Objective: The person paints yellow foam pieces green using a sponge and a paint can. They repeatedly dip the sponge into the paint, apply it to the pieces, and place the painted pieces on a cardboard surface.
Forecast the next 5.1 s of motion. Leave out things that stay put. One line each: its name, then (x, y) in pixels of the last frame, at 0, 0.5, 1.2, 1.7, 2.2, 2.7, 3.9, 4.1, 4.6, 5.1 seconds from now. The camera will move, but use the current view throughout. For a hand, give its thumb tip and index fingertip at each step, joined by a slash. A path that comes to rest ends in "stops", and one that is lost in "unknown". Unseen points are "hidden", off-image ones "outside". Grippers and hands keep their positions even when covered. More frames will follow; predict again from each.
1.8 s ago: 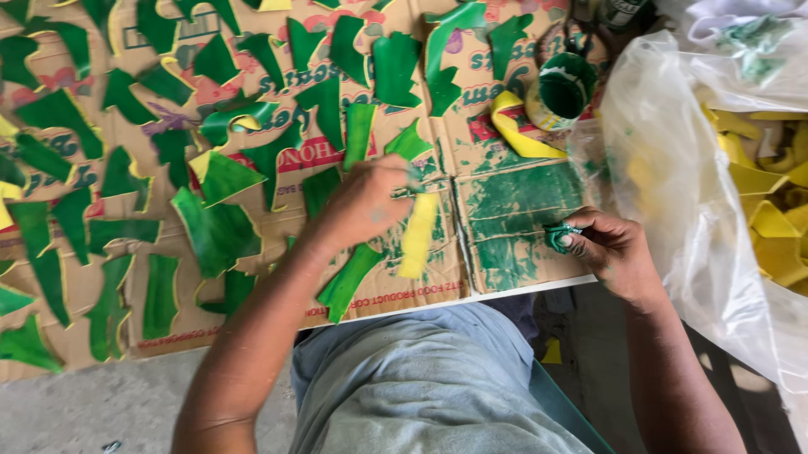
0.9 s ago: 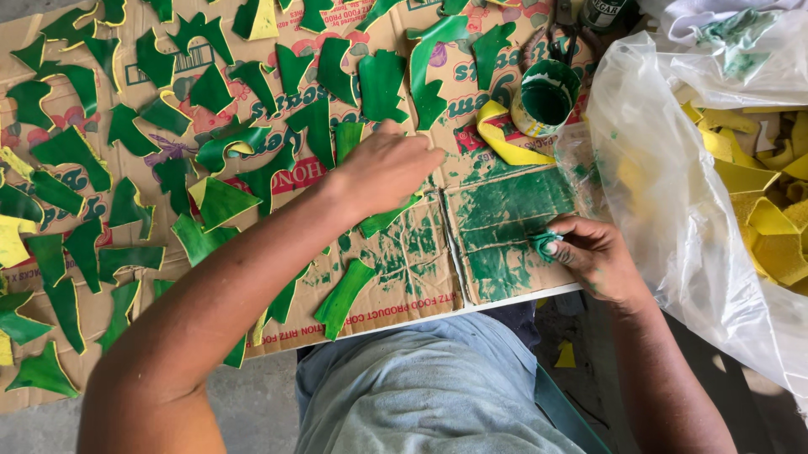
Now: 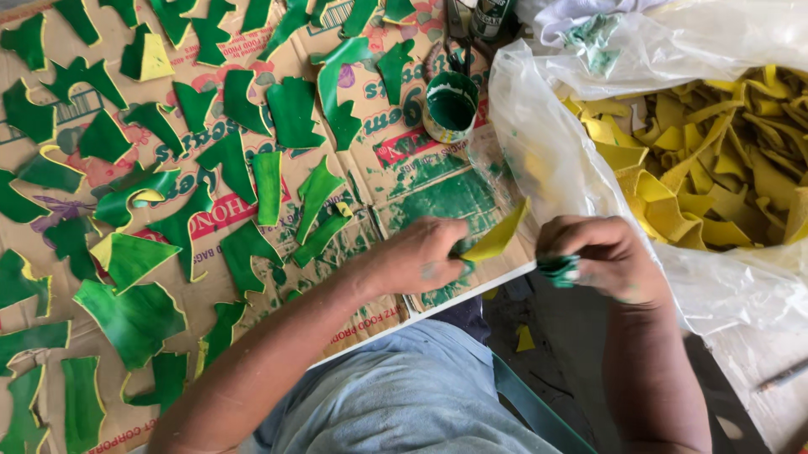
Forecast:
green paint-soaked sponge: (557, 269) (493, 185) (481, 205) (473, 219) (456, 234) (438, 250) (469, 230) (474, 228) (467, 219) hidden
long curved pointed foam piece: (496, 236) (463, 246) (469, 235) (462, 238) (458, 237) (473, 222) (459, 246) (460, 255) (458, 245) (469, 223)
left hand: (447, 256)/(445, 247) (455, 243)/(458, 229) (440, 284)/(449, 251) (437, 283)/(436, 278) (421, 279)/(437, 233) (434, 237)/(452, 228) (436, 233)/(455, 193) (435, 242)/(457, 215) (437, 241)/(450, 186) (444, 217)/(461, 212)
right hand: (572, 276)/(561, 271) (498, 184)/(492, 179) (486, 205)/(484, 195) (472, 238)/(469, 227) (463, 269)/(453, 249) (446, 283)/(428, 267) (485, 243)/(476, 229) (489, 218)/(482, 202) (465, 243)/(461, 230) (458, 263)/(446, 248)

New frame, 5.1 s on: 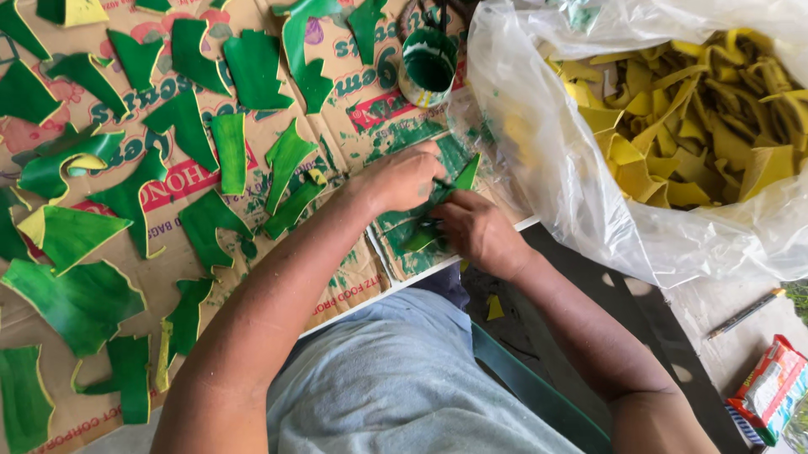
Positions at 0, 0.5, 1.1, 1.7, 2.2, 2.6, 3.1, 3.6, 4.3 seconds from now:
green paint-soaked sponge: hidden hidden (454, 207) (477, 163) (473, 169) (439, 206) (423, 237) (407, 270) (417, 274)
long curved pointed foam piece: (452, 192) (443, 208) (443, 214) (455, 207) (455, 207) (448, 188) (452, 197) (446, 228) (307, 209)
left hand: (429, 186)/(445, 181) (424, 202)/(447, 179) (423, 204)/(446, 179) (430, 227)/(451, 160) (432, 226)/(447, 179) (419, 200)/(429, 170) (439, 196)/(424, 187) (479, 185)/(452, 181) (324, 153)/(326, 128)
right hand: (447, 231)/(435, 216) (449, 230)/(439, 217) (456, 228)/(446, 210) (484, 152)/(482, 141) (479, 171)/(475, 160) (448, 212)/(442, 198) (428, 257)/(417, 240) (420, 289)/(409, 275) (432, 285)/(419, 273)

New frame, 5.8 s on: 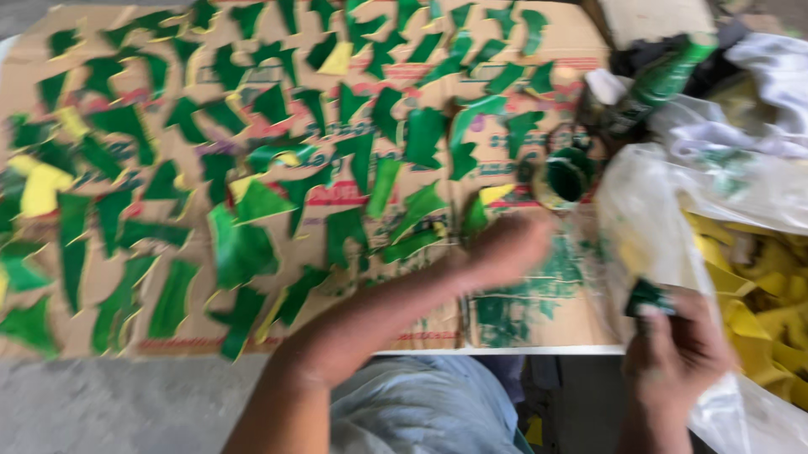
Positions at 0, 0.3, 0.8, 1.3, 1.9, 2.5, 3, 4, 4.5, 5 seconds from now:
green paint-soaked sponge: (648, 299) (638, 297) (625, 295) (616, 293) (589, 296) (412, 330) (358, 286) (469, 274) (513, 220) (556, 168)
triangular green foam piece: (261, 202) (261, 202) (261, 202) (261, 202) (249, 193) (281, 192) (334, 244) (420, 253) (542, 291) (526, 282)
left hand: (525, 251)/(529, 250) (603, 351)/(621, 332) (432, 409)/(460, 366) (229, 186)/(205, 148) (229, 180)/(199, 121) (264, 188)/(238, 122) (313, 237)/(307, 171) (391, 212)/(389, 198) (506, 269)/(514, 250) (496, 278)/(516, 235)
right hand: (644, 305)/(651, 304) (629, 281)/(636, 276) (617, 288)/(623, 284) (615, 306)/(620, 301) (591, 311)/(598, 305) (420, 339)/(412, 326) (364, 291)/(357, 284) (485, 278)/(479, 270) (557, 161)/(559, 156) (576, 175)/(572, 165)

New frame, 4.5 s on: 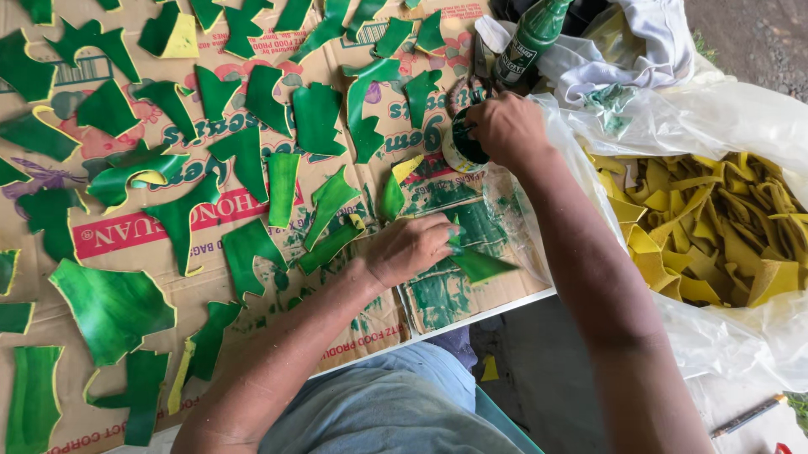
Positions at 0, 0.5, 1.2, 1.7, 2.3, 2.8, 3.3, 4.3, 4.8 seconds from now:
green paint-soaked sponge: (456, 208) (487, 146) (459, 228) (501, 276) (496, 277) (515, 245) (459, 202) (457, 216) (490, 231)
triangular green foam piece: (480, 264) (459, 254) (466, 258) (462, 249) (463, 247) (464, 247) (466, 250) (465, 251) (466, 244)
left hand: (449, 253)/(453, 233) (435, 261)/(446, 213) (432, 266)/(453, 212) (427, 262)/(449, 210) (425, 262)/(454, 208) (422, 265)/(451, 206) (429, 257)/(446, 185) (427, 262)/(448, 196) (425, 262)/(449, 197)
right hand: (473, 132)/(473, 126) (507, 152)/(503, 142) (468, 240)/(458, 229) (512, 281)/(498, 272) (507, 285)/(493, 272) (512, 252)/(510, 239) (463, 208)/(461, 199) (462, 226)/(462, 215) (501, 240)/(491, 228)

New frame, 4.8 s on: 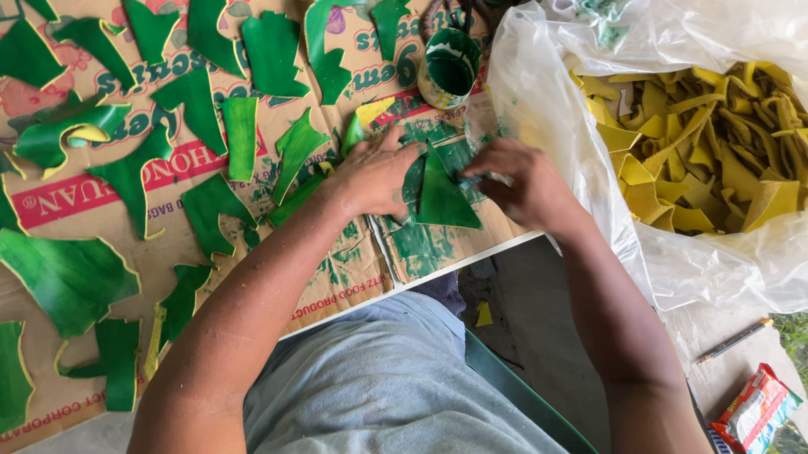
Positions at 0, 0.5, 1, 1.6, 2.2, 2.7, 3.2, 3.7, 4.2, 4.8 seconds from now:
green paint-soaked sponge: (465, 180) (494, 217) (473, 229) (449, 242) (425, 160) (441, 129) (497, 150) (492, 161) (422, 201) (456, 180)
triangular green foam piece: (443, 195) (446, 197) (442, 192) (439, 194) (442, 205) (449, 205) (454, 212) (452, 192) (437, 188) (441, 196)
small yellow foam scrap: hidden hidden hidden hidden hidden (434, 182) (438, 187) (406, 176) (370, 164) (370, 164)
left hand: (401, 218)/(422, 146) (399, 220)/(421, 151) (398, 220)/(419, 148) (395, 221)/(420, 149) (400, 219)/(414, 141) (399, 220)/(418, 137) (427, 199)/(430, 181) (407, 182)/(395, 186) (392, 202)/(383, 196) (399, 209)/(394, 198)
right hand: (477, 189)/(466, 177) (504, 231)/(491, 221) (433, 256)/(427, 245) (463, 251)/(451, 242) (436, 167)/(432, 158) (452, 136)/(448, 120) (500, 152)/(496, 143) (499, 174)/(502, 160) (428, 209)/(425, 194) (469, 191)/(466, 178)

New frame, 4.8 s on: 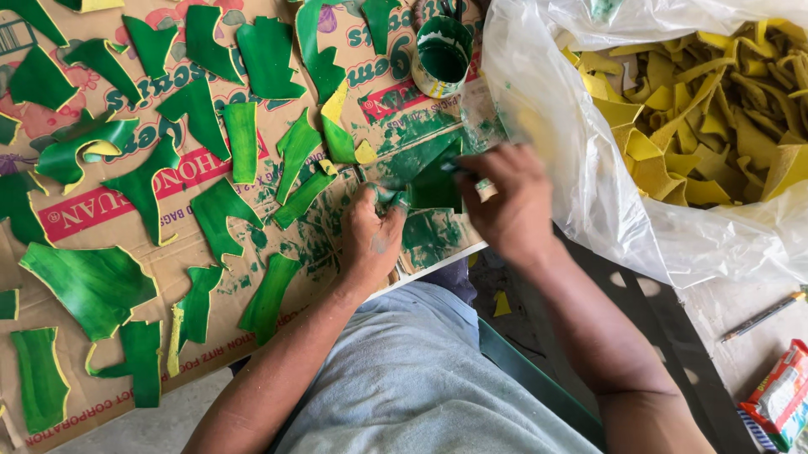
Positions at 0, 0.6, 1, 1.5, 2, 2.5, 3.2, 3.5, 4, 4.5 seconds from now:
green paint-soaked sponge: (454, 168) (497, 156) (486, 156) (465, 166) (454, 168) (451, 172) (435, 199) (304, 272) (287, 250) (424, 163)
triangular green foam piece: (437, 184) (443, 185) (413, 199) outside (11, 209) (27, 225) stops
large wide green foam piece: (91, 286) (91, 286) (91, 286) (91, 286) (91, 286) (33, 291) (35, 211) outside outside (229, 227)
branched foam piece with thin hook: (139, 359) (139, 359) (139, 359) (139, 359) (139, 359) (139, 359) (88, 288) (98, 269) (94, 273) (66, 302)
left hand: (401, 201)/(396, 191) (400, 206)/(392, 194) (361, 201)/(355, 185) outside outside outside outside outside outside (167, 234)/(96, 215)
right hand: (468, 178)/(464, 165) (496, 160)/(497, 149) (487, 167)/(489, 159) (468, 170)/(468, 167) (461, 174)/(460, 171) (456, 176)/(455, 173) (444, 208)/(437, 194) (325, 276)/(309, 266) (311, 252)/(290, 234) (430, 163)/(425, 148)

